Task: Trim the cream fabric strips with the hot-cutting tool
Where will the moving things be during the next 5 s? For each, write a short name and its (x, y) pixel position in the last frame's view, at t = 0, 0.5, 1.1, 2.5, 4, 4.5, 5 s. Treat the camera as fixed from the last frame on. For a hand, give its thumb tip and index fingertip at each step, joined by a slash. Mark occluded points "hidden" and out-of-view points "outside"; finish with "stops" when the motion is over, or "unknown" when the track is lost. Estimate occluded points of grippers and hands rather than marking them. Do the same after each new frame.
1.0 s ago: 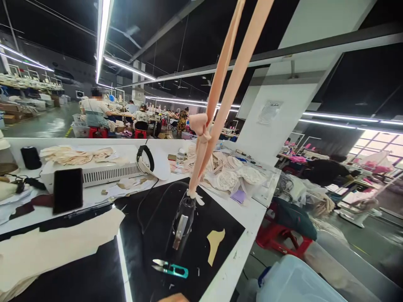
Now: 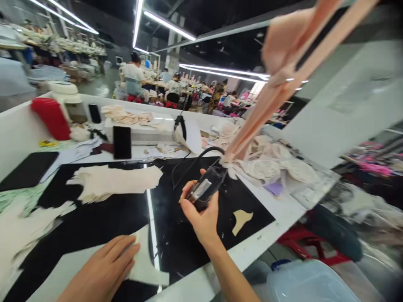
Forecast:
black hot-cutting tool: (207, 186) (185, 188) (179, 191) (181, 193) (178, 192) stops
right hand: (178, 200)/(193, 185) (163, 195)/(178, 175) (160, 199)/(172, 177) (165, 203)/(173, 181) (163, 199)/(172, 181) (160, 203)/(169, 185) (159, 203)/(168, 185)

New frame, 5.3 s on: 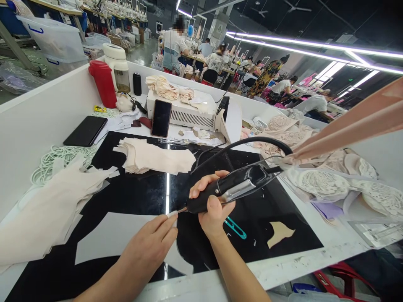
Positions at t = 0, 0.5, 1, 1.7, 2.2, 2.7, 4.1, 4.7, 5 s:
black hot-cutting tool: (225, 188) (230, 189) (227, 188) (221, 188) (224, 189) (220, 188) (259, 221) (251, 214) (246, 215)
cream fabric piece: (130, 234) (129, 234) (129, 234) (129, 234) (129, 234) (128, 234) (125, 228) (125, 225) (124, 225)
left hand: (164, 232)/(177, 232) (164, 231)/(173, 234) (166, 231)/(173, 234) (165, 230)/(174, 232) (163, 233)/(176, 229) (163, 231)/(175, 228) (175, 253)/(183, 241) (175, 252)/(179, 236) (174, 253)/(179, 237)
right hand: (209, 194)/(216, 176) (214, 194)/(220, 175) (210, 194)/(218, 175) (206, 192)/(215, 176) (207, 193)/(215, 176) (201, 194)/(211, 176) (236, 229)/(242, 203) (222, 222)/(232, 200) (218, 221)/(226, 199)

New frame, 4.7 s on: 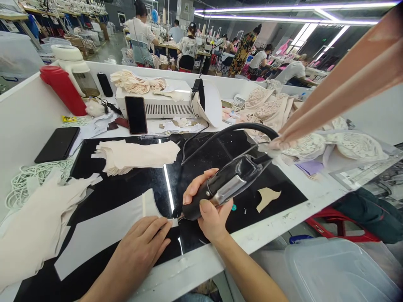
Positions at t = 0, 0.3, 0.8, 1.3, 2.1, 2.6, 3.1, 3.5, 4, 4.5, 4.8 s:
black hot-cutting tool: (222, 185) (219, 187) (224, 194) (226, 197) (229, 200) (231, 199) (230, 197) (227, 192) (208, 187) (209, 187) (218, 192)
left hand: (169, 238)/(173, 224) (168, 239)/(173, 224) (169, 239)/(174, 223) (157, 230)/(165, 223) (154, 225)/(164, 221) (154, 227)/(166, 225) (163, 233)/(169, 223) (161, 233)/(168, 224) stops
right hand: (196, 198)/(205, 177) (194, 199)/(202, 178) (199, 209)/(208, 183) (202, 212)/(210, 184) (205, 214)/(211, 186) (205, 215)/(212, 187) (205, 215)/(212, 186) (205, 204)/(211, 181) (188, 198)/(197, 176) (192, 196)/(199, 177) (199, 202)/(207, 181)

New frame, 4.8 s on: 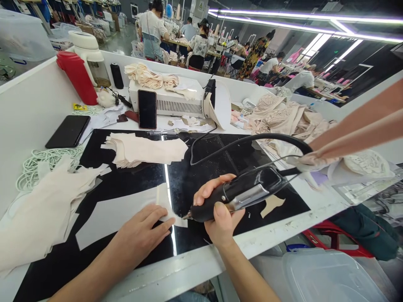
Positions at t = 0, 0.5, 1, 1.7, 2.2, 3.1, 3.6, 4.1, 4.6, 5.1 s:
black hot-cutting tool: (236, 193) (232, 199) (235, 198) (242, 202) (241, 187) (232, 166) (223, 165) (221, 169) (220, 176) (214, 185)
cream fabric piece: (124, 213) (123, 214) (124, 213) (124, 213) (133, 210) (153, 234) (149, 232) (149, 234) (150, 237) (151, 233)
left hand: (167, 225)/(175, 221) (166, 225)/(175, 220) (165, 225)/(175, 220) (166, 225)/(174, 221) (158, 222)/(166, 213) (170, 214)/(181, 198) (165, 212)/(178, 195) (165, 212)/(179, 194) (164, 214)/(182, 192) (160, 219)/(180, 196)
right hand: (216, 201)/(223, 181) (210, 211)/(218, 184) (210, 208)/(218, 184) (219, 212)/(225, 187) (218, 193)/(226, 176) (208, 176)/(216, 169) (201, 179)/(209, 171) (198, 182)/(206, 173) (194, 190)/(205, 176) (192, 194)/(201, 175)

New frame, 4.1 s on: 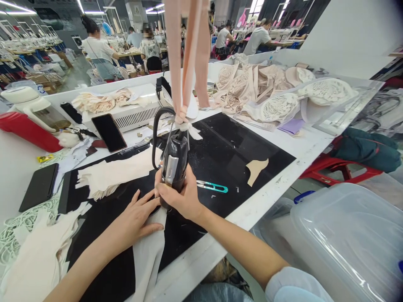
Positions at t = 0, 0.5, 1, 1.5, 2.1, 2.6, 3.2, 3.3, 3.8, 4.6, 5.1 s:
black hot-cutting tool: (174, 166) (173, 174) (172, 184) (178, 180) (172, 190) (179, 194) (163, 182) (156, 178) (141, 172) (146, 175) (150, 178)
cream fabric piece: (149, 252) (149, 254) (152, 249) (146, 249) (140, 249) (140, 257) stops
left hand: (160, 223)/(167, 201) (160, 226)/(169, 197) (159, 231)/(169, 202) unknown
right hand: (149, 190)/(165, 176) (147, 199)/(161, 180) (148, 204)/(159, 180) (159, 198)/(163, 176) (155, 209)/(159, 183) (168, 209)/(172, 182) (150, 193)/(159, 172) (142, 187)/(153, 168) (128, 180)/(139, 163) (133, 184)/(142, 167) (137, 185)/(146, 170)

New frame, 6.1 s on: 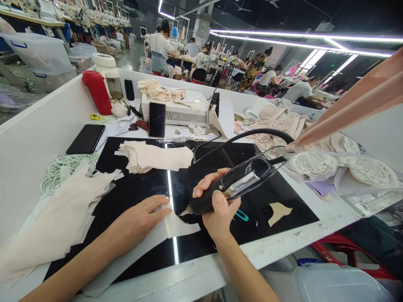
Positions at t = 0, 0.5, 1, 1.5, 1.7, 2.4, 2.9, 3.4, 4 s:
black hot-cutting tool: (229, 186) (252, 205) (252, 200) (237, 196) (243, 206) (235, 196) (242, 201) (236, 196) (231, 193)
cream fabric piece: (150, 237) (145, 232) (145, 226) (145, 226) (145, 226) stops
left hand: (155, 214)/(172, 213) (169, 226)/(179, 226) (164, 229)/(178, 227) (164, 230)/(178, 227) (163, 230)/(180, 228) (161, 230)/(181, 229) (156, 230)/(180, 231) stops
right hand: (213, 189)/(219, 175) (227, 210)/(234, 192) (228, 208)/(236, 188) (216, 209)/(221, 188) (220, 219)/(220, 191) (213, 208)/(215, 186) (223, 214)/(221, 189) (215, 206)/(220, 186) (211, 203)/(213, 183)

